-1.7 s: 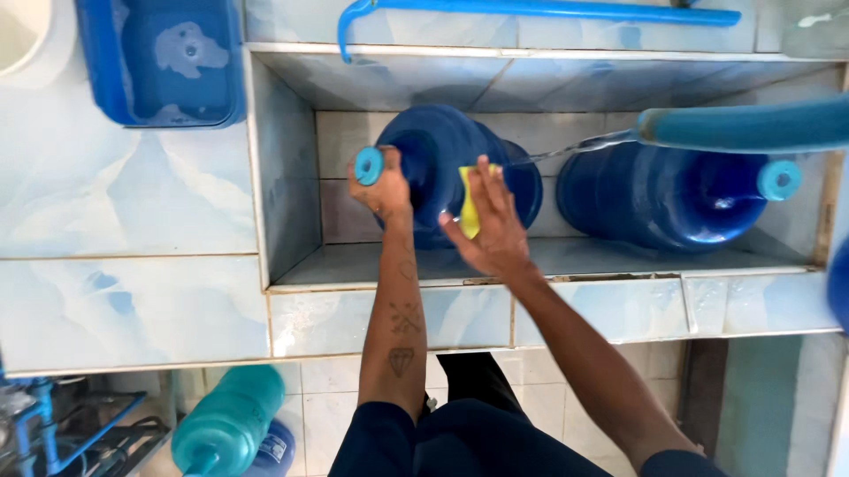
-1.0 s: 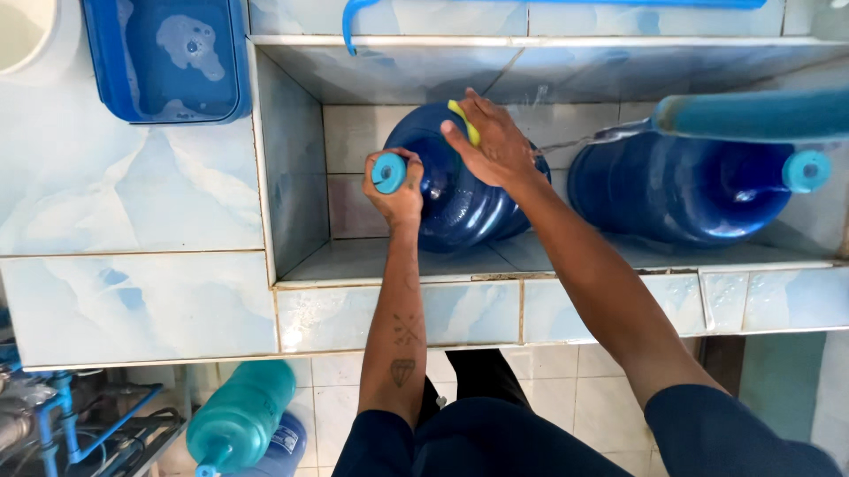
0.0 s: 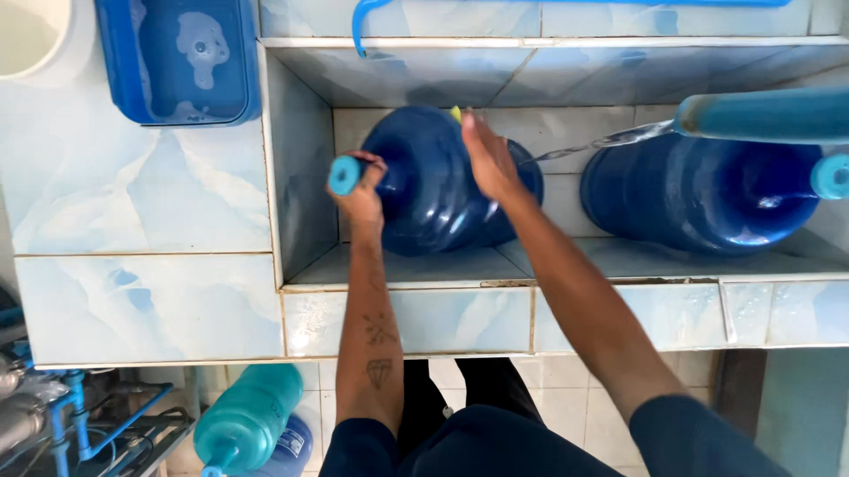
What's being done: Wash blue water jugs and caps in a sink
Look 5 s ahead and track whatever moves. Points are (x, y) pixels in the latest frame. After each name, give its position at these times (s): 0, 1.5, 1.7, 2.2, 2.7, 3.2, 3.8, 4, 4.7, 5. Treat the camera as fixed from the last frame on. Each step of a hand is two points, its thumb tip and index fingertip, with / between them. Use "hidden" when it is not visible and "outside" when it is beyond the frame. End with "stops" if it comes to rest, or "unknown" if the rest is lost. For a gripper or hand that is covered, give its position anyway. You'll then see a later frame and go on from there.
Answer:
blue water jug: (444, 182) (445, 178) (444, 180) (450, 183) (450, 184) (454, 180) (449, 176) (461, 176) stops
light blue jug cap: (345, 175) (336, 173) (331, 173) (338, 176) (339, 178) (339, 168) (352, 114) stops
yellow and green sponge: (459, 117) (456, 128) (465, 189) (472, 201) (472, 205) (471, 125) (471, 191) (473, 111) (468, 201) (475, 126)
right hand: (463, 144)/(467, 118) (447, 158)/(454, 124) (450, 193)/(463, 152) (452, 200)/(467, 157) (453, 207)/(469, 160) (449, 125)/(460, 110) (448, 187)/(468, 146) (461, 130)/(471, 110) (456, 199)/(470, 154) (460, 137)/(471, 117)

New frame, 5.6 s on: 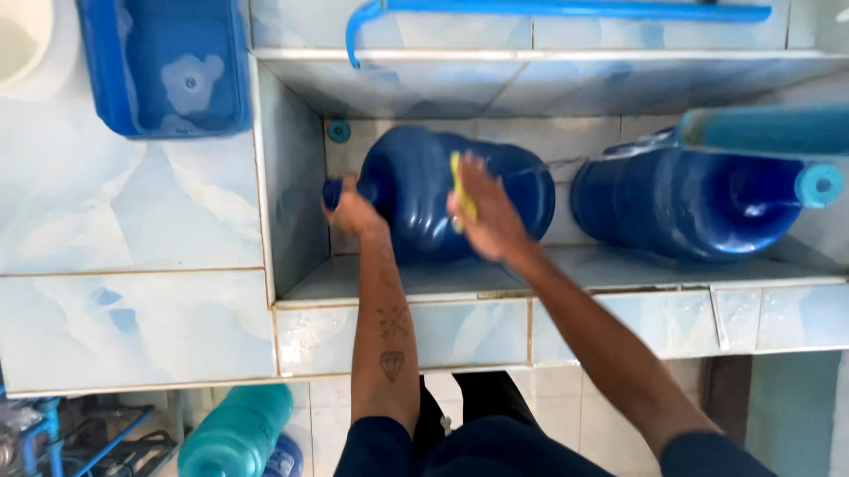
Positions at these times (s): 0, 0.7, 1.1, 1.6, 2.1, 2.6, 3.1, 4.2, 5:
blue water jug: (448, 195) (448, 195) (438, 181) (445, 183) (440, 184) (440, 185) (439, 184) (448, 184) (446, 185)
yellow and green sponge: (462, 186) (453, 224) (475, 175) (490, 178) (483, 194) (477, 206) (477, 200) (498, 140) (530, 149)
left hand: (355, 161)/(331, 173) (347, 173)/(325, 191) (350, 156)/(325, 169) (358, 162)/(337, 156) (347, 159)/(325, 160) (342, 164)/(322, 169) (341, 164)/(323, 177) (354, 166)/(334, 165) (349, 162)/(336, 155)
right hand: (442, 197)/(453, 158) (437, 235)/(450, 190) (472, 178)/(480, 149) (460, 186)/(484, 150) (457, 197)/(482, 161) (454, 215)/(478, 168) (446, 209)/(478, 163) (476, 149)/(495, 134) (508, 155)/(532, 144)

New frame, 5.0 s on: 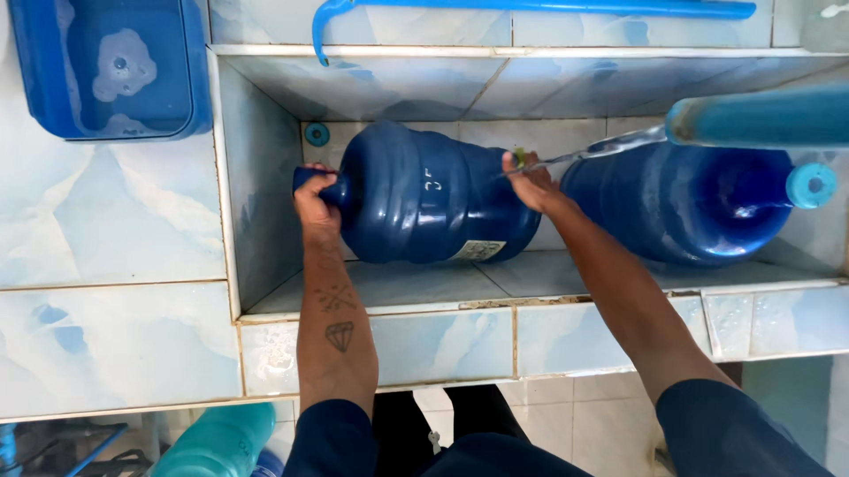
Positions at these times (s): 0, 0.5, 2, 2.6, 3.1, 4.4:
blue water jug: (432, 195) (427, 189) (427, 186) (437, 200) (460, 197) (479, 215)
yellow and green sponge: (519, 158) (520, 157) (533, 191) (584, 238) (631, 226) (668, 132)
left hand: (331, 171)/(318, 164) (323, 165)/(313, 158) (314, 148)/(308, 144) (246, 147)/(236, 146) (243, 137)/(238, 130) (250, 200)/(203, 159)
right hand: (496, 163)/(521, 152) (506, 172)/(525, 155) (545, 146)/(525, 178) (627, 176)/(579, 214) (692, 183)/(618, 216) (662, 110)/(651, 127)

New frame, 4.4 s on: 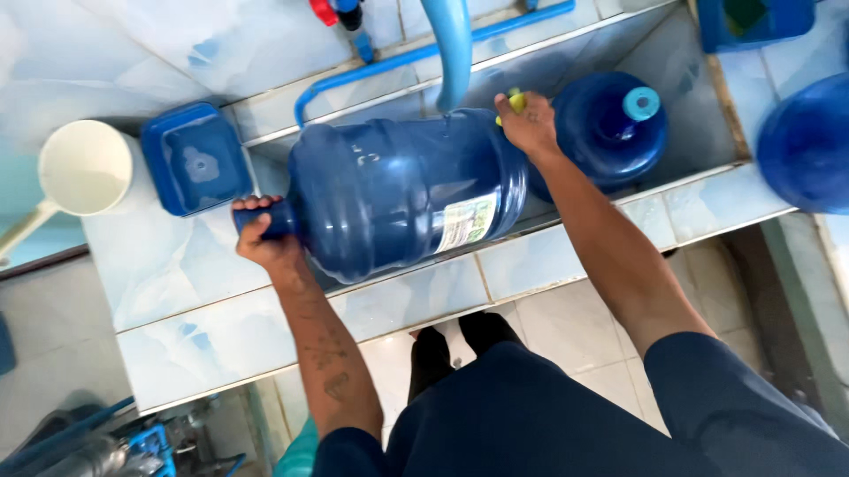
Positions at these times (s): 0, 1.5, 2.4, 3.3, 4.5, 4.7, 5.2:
light blue jug cap: (316, 180) (316, 180) (329, 166) (467, 130) (447, 138) stops
yellow and green sponge: (512, 106) (443, 155) (491, 194) (520, 163) (464, 180) (459, 167) (465, 170)
left hand: (269, 221)/(240, 205) (345, 196)/(331, 189) (334, 168)/(322, 158) (460, 132)/(453, 107) (437, 139)/(430, 125) (435, 139)/(432, 122) (444, 141)/(440, 124)
right hand: (496, 96)/(506, 106) (427, 140)/(432, 153) (473, 190)/(487, 188) (504, 137)/(511, 150) (448, 146)/(455, 162) (448, 141)/(454, 150) (455, 144)/(454, 139)

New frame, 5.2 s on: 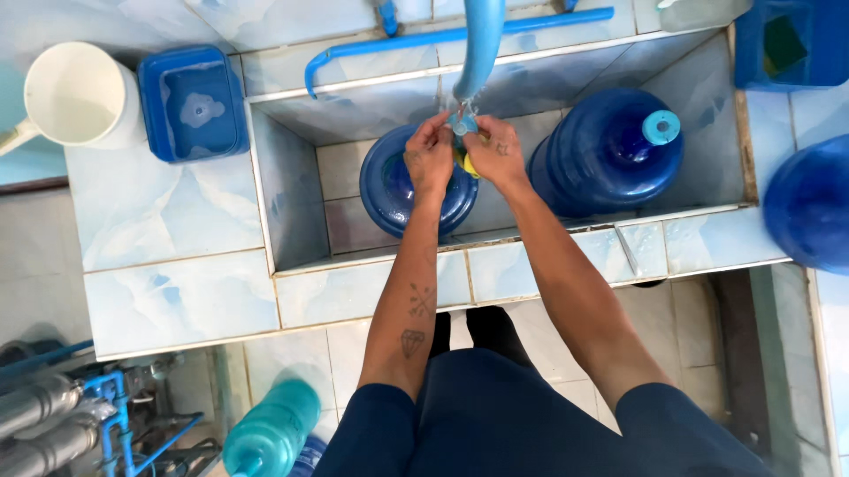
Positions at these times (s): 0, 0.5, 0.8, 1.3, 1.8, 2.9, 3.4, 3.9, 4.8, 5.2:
blue water jug with cap: (609, 152) (609, 152) (609, 152) (609, 152) (609, 152) (609, 152) (609, 152) (609, 152) (603, 150) (540, 145)
light blue jug cap: (462, 123) (459, 124) (468, 114) (512, 151) (532, 176) outside outside outside hidden hidden
yellow and green sponge: (470, 163) (466, 163) (466, 155) (511, 179) (560, 206) outside outside outside (683, 234) (650, 189)
left hand: (454, 129)/(453, 110) (441, 123)/(448, 111) (450, 111)/(459, 104) (420, 145)/(411, 130) (521, 198)/(524, 150) outside outside (611, 320)/(615, 296) (650, 144)/(647, 116) (587, 136)/(584, 108)
right hand: (464, 134)/(464, 128) (463, 135)/(463, 122) (466, 128)/(467, 114) (519, 154)/(525, 127) (559, 182)/(567, 165) outside outside outside (701, 221)/(681, 219) (667, 169)/(648, 172)

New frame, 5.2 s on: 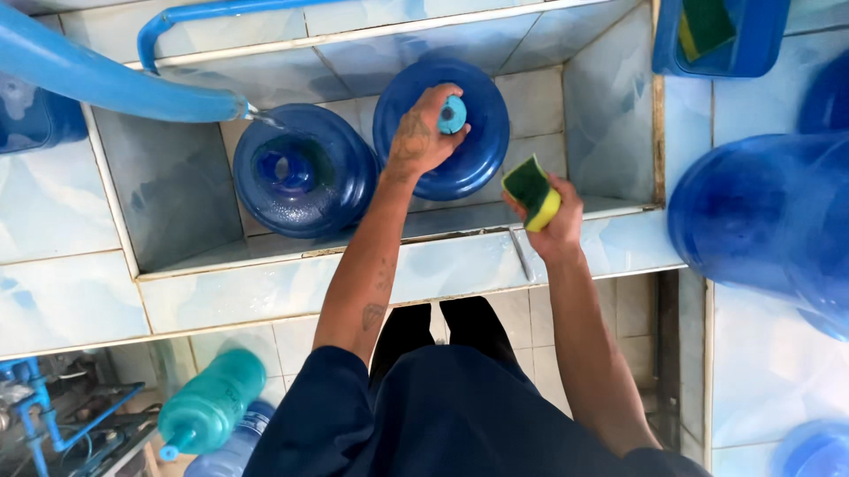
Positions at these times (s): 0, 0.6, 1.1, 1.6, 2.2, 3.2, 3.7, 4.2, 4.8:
blue water jug with cap: (440, 129) (430, 117) (432, 121) (434, 121) (434, 133) (444, 116) (444, 108) (453, 102) (446, 110)
yellow and green sponge: (532, 193) (452, 145) (466, 113) (474, 78) (475, 101) (477, 83) (460, 160) (465, 164) (480, 74)
left hand: (468, 128)/(461, 97) (433, 76)/(441, 110) (441, 85)/(447, 106) (443, 83)/(446, 102) (443, 85)/(447, 105) (468, 109)/(440, 97) (470, 113)/(460, 85) (469, 105)/(461, 85) (472, 113)/(454, 98)
right hand: (550, 173)/(532, 174) (444, 159)/(461, 125) (454, 140)/(470, 107) (463, 113)/(475, 80) (466, 126)/(479, 95) (480, 83)/(484, 62) (462, 164)/(486, 132) (466, 148)/(477, 111) (474, 115)/(483, 72)

